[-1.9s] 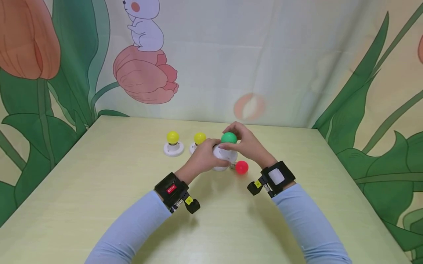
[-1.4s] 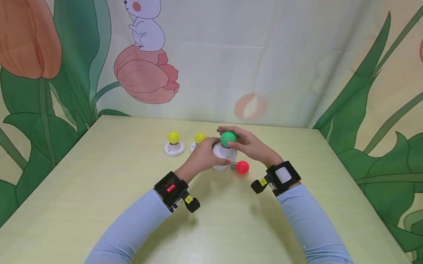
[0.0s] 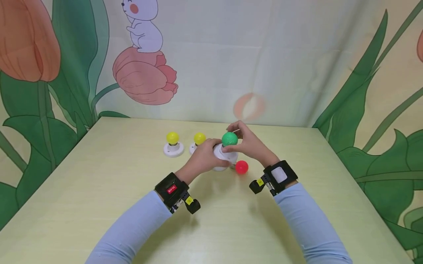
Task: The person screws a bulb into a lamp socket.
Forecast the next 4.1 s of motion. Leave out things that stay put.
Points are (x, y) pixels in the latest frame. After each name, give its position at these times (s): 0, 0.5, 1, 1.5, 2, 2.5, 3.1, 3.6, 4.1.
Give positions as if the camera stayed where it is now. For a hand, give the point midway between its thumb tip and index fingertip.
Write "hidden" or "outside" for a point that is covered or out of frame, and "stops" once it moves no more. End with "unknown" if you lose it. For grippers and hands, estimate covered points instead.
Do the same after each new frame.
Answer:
green light bulb: (229, 139) (228, 138) (227, 139) (226, 139) (225, 139) (225, 140) (224, 139) (220, 138) (192, 140)
white lamp socket: (226, 154) (224, 152) (223, 153) (223, 153) (223, 153) (223, 155) (222, 153) (218, 150) (195, 150)
left hand: (221, 151) (220, 150) (219, 151) (219, 150) (219, 150) (219, 153) (218, 151) (214, 149) (190, 150)
right hand: (219, 138) (219, 136) (217, 136) (216, 139) (216, 137) (215, 141) (222, 130) (246, 144) (245, 151)

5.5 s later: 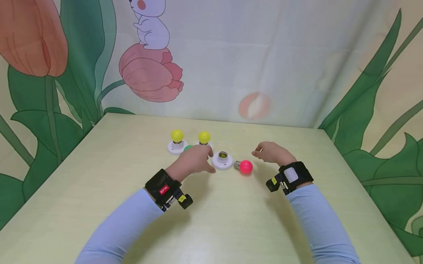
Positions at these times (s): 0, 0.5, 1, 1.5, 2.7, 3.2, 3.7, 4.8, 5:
red light bulb: (245, 167) (245, 167) (245, 167) (245, 167) (248, 151) (234, 128) (228, 135) (231, 138) (231, 139)
white lamp socket: (223, 160) (223, 160) (228, 159) (228, 141) (227, 146) (229, 147) (228, 149) (231, 151) (232, 151)
left hand: (208, 160) (217, 154) (219, 159) (222, 143) (222, 147) stops
right hand: (245, 151) (244, 152) (245, 153) (242, 152) (236, 150) (225, 129) (220, 134) (222, 137) (222, 138)

